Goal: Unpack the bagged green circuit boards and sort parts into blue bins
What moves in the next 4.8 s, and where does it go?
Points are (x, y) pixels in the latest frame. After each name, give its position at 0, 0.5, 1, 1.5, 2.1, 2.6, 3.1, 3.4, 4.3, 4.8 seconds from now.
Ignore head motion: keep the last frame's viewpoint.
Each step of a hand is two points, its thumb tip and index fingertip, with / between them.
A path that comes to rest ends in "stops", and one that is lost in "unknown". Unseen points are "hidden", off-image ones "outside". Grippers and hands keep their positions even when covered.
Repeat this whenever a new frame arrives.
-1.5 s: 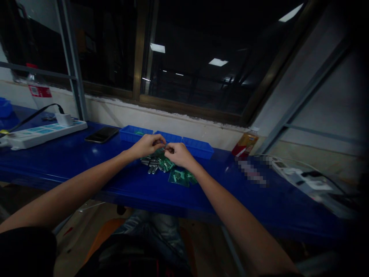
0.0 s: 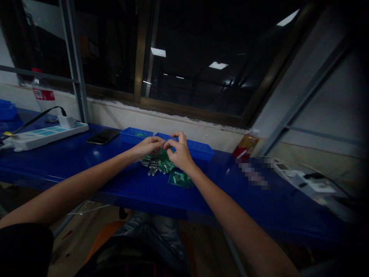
small clear bag with metal part: (164, 145) (163, 142) (162, 143) (167, 143) (162, 142) (168, 145) (199, 130) (195, 142) hidden hidden
small clear bag with metal part: hidden hidden hidden hidden hidden hidden hidden hidden (151, 158) (163, 148)
left hand: (165, 141)/(165, 146) (160, 139)/(161, 139) (162, 135)/(164, 144) (162, 144)/(165, 144) (161, 136)/(160, 144) (160, 146)/(165, 143) (168, 156)/(165, 153) (165, 161)/(164, 154) (149, 161)/(149, 159) (163, 146)/(161, 152)
right hand: (170, 148)/(165, 149) (169, 139)/(164, 144) (168, 144)/(162, 142) (169, 138)/(165, 145) (167, 145)/(161, 142) (169, 140)/(167, 145) (197, 132)/(197, 132) (192, 140)/(193, 139) (176, 148)/(170, 147) (165, 151)/(164, 148)

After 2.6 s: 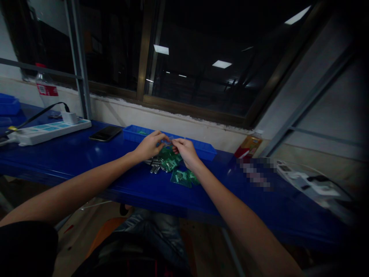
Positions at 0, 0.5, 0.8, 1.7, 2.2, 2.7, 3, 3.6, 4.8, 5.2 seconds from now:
small clear bag with metal part: (171, 143) (203, 129) (198, 141) hidden hidden hidden hidden hidden hidden hidden
small clear bag with metal part: hidden hidden hidden (154, 156) (166, 146) (167, 144) (168, 144) stops
left hand: (163, 144)/(169, 141) (171, 154)/(167, 152) (168, 160)/(166, 153) (152, 159)/(151, 157) (166, 145)/(164, 151) (165, 145)/(167, 143) (166, 144)/(168, 145) (165, 142)/(163, 147) (165, 142)/(166, 142) (167, 144)/(168, 140)
right hand: (172, 139)/(170, 144) (201, 131)/(200, 131) (195, 139)/(196, 138) (179, 147)/(173, 146) (168, 149)/(167, 147) (169, 145)/(170, 147) (169, 146)/(168, 144) (168, 146)/(168, 144) (168, 146)/(168, 143) (171, 143)/(169, 146)

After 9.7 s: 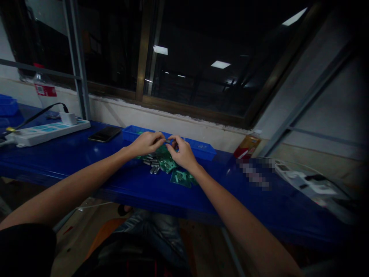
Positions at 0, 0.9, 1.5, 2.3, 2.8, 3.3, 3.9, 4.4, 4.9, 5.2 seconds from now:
small clear bag with metal part: hidden hidden hidden hidden hidden (153, 162) (155, 144) (163, 146) stops
left hand: (165, 141)/(165, 142) (166, 143)/(168, 138) (166, 142)/(165, 142) (166, 144)/(167, 140) (153, 155)/(153, 155) (150, 162)/(151, 161) (156, 145)/(157, 143) (161, 148)/(163, 143) (162, 145)/(162, 144) (163, 146)/(165, 141)
right hand: (168, 144)/(168, 142) (172, 141)/(171, 146) (168, 145)/(168, 141) (169, 143)/(168, 144) (174, 141)/(174, 143) (182, 142)/(182, 142) (182, 142)/(181, 142) (164, 149)/(162, 146) (165, 146)/(165, 145) (166, 145)/(165, 148)

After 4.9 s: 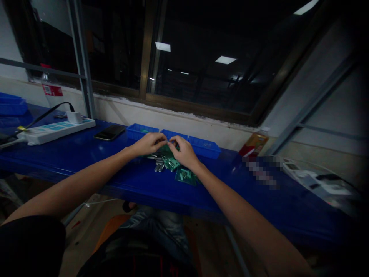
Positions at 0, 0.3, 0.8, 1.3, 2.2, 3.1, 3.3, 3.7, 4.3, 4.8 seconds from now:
small clear bag with metal part: hidden hidden hidden (156, 158) (169, 141) stops
left hand: (166, 143)/(167, 142) (167, 144)/(169, 139) (166, 141)/(161, 148) (152, 160)/(152, 157) (169, 141)/(167, 145) (169, 138)/(167, 143) (171, 142)/(172, 138) (170, 139)/(169, 142) stops
right hand: (169, 144)/(169, 144) (170, 143)/(169, 146) (171, 142)/(170, 141) (185, 140)/(187, 141) (169, 144)/(167, 140) (173, 143)/(172, 143) (175, 140)/(174, 144) (172, 143)/(171, 142) stops

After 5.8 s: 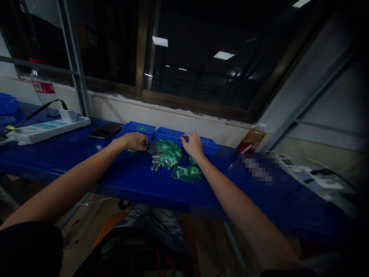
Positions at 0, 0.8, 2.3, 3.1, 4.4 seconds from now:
small clear bag with metal part: (148, 148) (156, 140) (164, 137) hidden hidden
small clear bag with metal part: hidden hidden hidden (149, 147) (165, 138)
left hand: (146, 149)/(146, 145) (152, 139)/(152, 142) (162, 136)/(161, 141) (147, 146)/(145, 144) (164, 138)/(165, 136)
right hand: (181, 137)/(181, 137) (161, 145)/(161, 138) (165, 140)/(164, 138) (183, 137)/(184, 137) (167, 139)/(166, 141)

